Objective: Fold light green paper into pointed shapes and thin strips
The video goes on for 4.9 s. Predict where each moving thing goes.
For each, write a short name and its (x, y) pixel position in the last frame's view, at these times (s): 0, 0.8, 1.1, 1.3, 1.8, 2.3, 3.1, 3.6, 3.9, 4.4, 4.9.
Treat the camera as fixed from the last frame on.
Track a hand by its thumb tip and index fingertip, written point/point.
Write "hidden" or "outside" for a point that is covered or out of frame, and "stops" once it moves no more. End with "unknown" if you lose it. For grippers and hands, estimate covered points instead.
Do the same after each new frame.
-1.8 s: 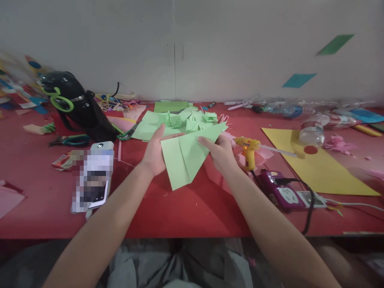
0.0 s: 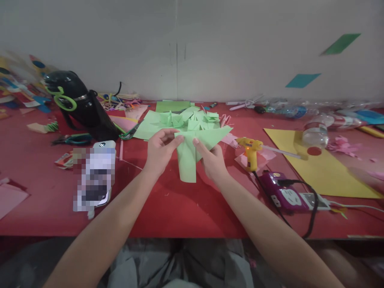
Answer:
light green folded paper: (193, 148) (194, 148) (193, 148) (193, 148) (193, 149) (196, 147) (202, 144) (205, 141) (205, 141) (193, 161) (194, 182)
left hand: (184, 137)/(179, 133) (186, 138)/(180, 135) (185, 137)/(180, 134) (185, 137)/(180, 134) (185, 136)/(179, 132) (185, 135)/(184, 140) (195, 143)/(191, 150) (196, 144)/(191, 156) (195, 147)/(191, 153) (179, 154)/(174, 160) (183, 161)/(179, 167)
right hand: (196, 139)/(191, 140) (195, 140)/(193, 140) (195, 140)/(192, 140) (195, 141)/(191, 141) (195, 141)/(192, 140) (199, 138)/(196, 136) (206, 132)/(204, 133) (212, 130)/(208, 133) (212, 129)/(210, 133) (220, 122)/(201, 134) (194, 164)/(195, 168)

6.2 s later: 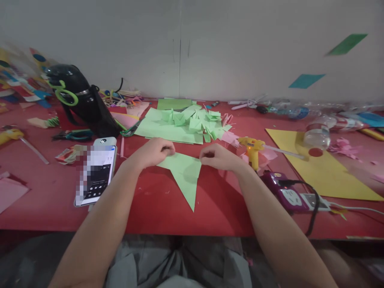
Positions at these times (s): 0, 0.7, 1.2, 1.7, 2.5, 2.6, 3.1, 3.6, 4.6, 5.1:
light green folded paper: (186, 172) (187, 173) (188, 175) (196, 161) (193, 161) (190, 165) (195, 180) (177, 150) (193, 164) (198, 147)
left hand: (169, 151)/(172, 156) (182, 153)/(184, 155) (181, 157)/(181, 158) (172, 153)/(171, 154) (177, 140)/(176, 141) (177, 143)/(177, 145) (187, 150)/(188, 153) (161, 133)/(162, 134) (178, 148)/(178, 150) (170, 142)/(169, 144)
right hand: (204, 161)/(206, 165) (193, 158)/(195, 163) (194, 158)/(196, 164) (205, 149)/(204, 155) (203, 148)/(202, 152) (200, 152)/(198, 154) (196, 158)/(200, 161) (208, 151)/(210, 155) (196, 152)/(198, 158) (210, 139)/(222, 147)

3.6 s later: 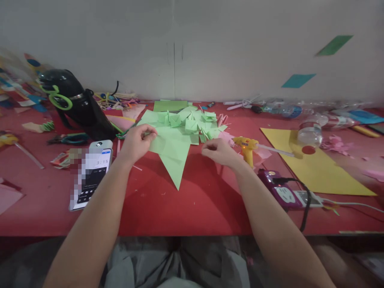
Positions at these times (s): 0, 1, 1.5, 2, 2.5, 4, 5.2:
light green folded paper: (172, 152) (188, 165) (193, 148) (180, 151) (183, 170) (182, 177) (177, 176)
left hand: (157, 135)/(157, 136) (173, 150)/(173, 151) (165, 144)/(165, 145) (175, 143)/(179, 127) (174, 163)/(189, 149) (185, 162)/(190, 150) (190, 149)/(189, 150)
right hand: (203, 151)/(205, 156) (191, 153)/(193, 159) (204, 140)/(216, 148) (190, 144)/(191, 145) (193, 149)/(194, 154) (194, 150)/(196, 150) (199, 133)/(193, 135)

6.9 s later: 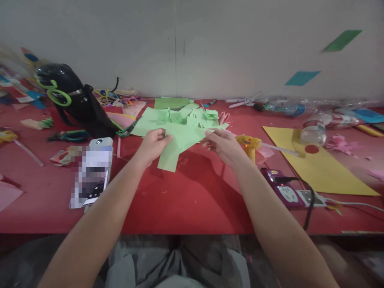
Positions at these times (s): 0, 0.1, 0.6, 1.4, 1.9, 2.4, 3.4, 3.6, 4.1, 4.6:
light green folded paper: (181, 141) (182, 138) (187, 144) (187, 143) (187, 141) (188, 144) (186, 147) (186, 149) stops
left hand: (178, 136)/(169, 140) (178, 135)/(172, 138) (186, 139)/(184, 139) (179, 136)/(177, 136) (182, 137)/(177, 136) (181, 136)/(178, 134) (184, 135)/(179, 139) (185, 134)/(177, 144) (179, 131)/(175, 140) (179, 131)/(178, 138)
right hand: (204, 132)/(204, 136) (204, 132)/(205, 137) (194, 142)/(193, 144) (197, 143)/(193, 143) (196, 144)/(192, 143) (196, 142)/(196, 148) (190, 142)/(191, 135) (191, 141)/(192, 134) (194, 138)/(195, 136) (195, 138)/(195, 136)

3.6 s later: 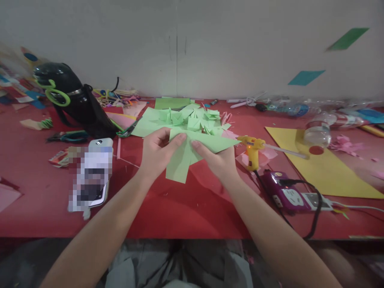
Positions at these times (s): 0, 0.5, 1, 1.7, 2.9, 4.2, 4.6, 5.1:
light green folded paper: (188, 150) (190, 152) (190, 152) (192, 150) (202, 138) (199, 139) (200, 135) (194, 143)
left hand: (188, 136)/(179, 145) (181, 132)/(177, 141) (181, 132)/(180, 139) (185, 137)/(181, 143) (196, 144)/(195, 146) (197, 143)/(197, 142) (189, 139)/(179, 152) (189, 144)/(181, 129)
right hand: (194, 142)/(194, 135) (197, 139)/(197, 137) (197, 139)/(197, 137) (201, 137)/(199, 135) (213, 127)/(211, 125) (208, 130)/(206, 127) (210, 130)/(210, 126) (201, 134)/(202, 130)

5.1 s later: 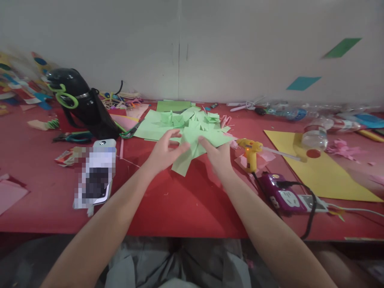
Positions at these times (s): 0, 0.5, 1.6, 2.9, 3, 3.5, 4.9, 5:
light green folded paper: (194, 145) (189, 157) (188, 165) (183, 177) (184, 177) (186, 173) (186, 165) (186, 165)
left hand: (190, 145)/(182, 131) (185, 148)/(182, 136) (169, 142)/(154, 114) (186, 161)/(189, 151) (185, 161)/(188, 151) (185, 159)/(188, 149) (188, 161)/(188, 149) (188, 160)/(187, 149)
right hand: (201, 136)/(202, 133) (199, 138)/(197, 136) (199, 147)/(197, 142) (198, 155)/(201, 147) (199, 157)/(201, 149) (201, 162)/(207, 155) (209, 167)/(212, 164) (211, 166)/(215, 164)

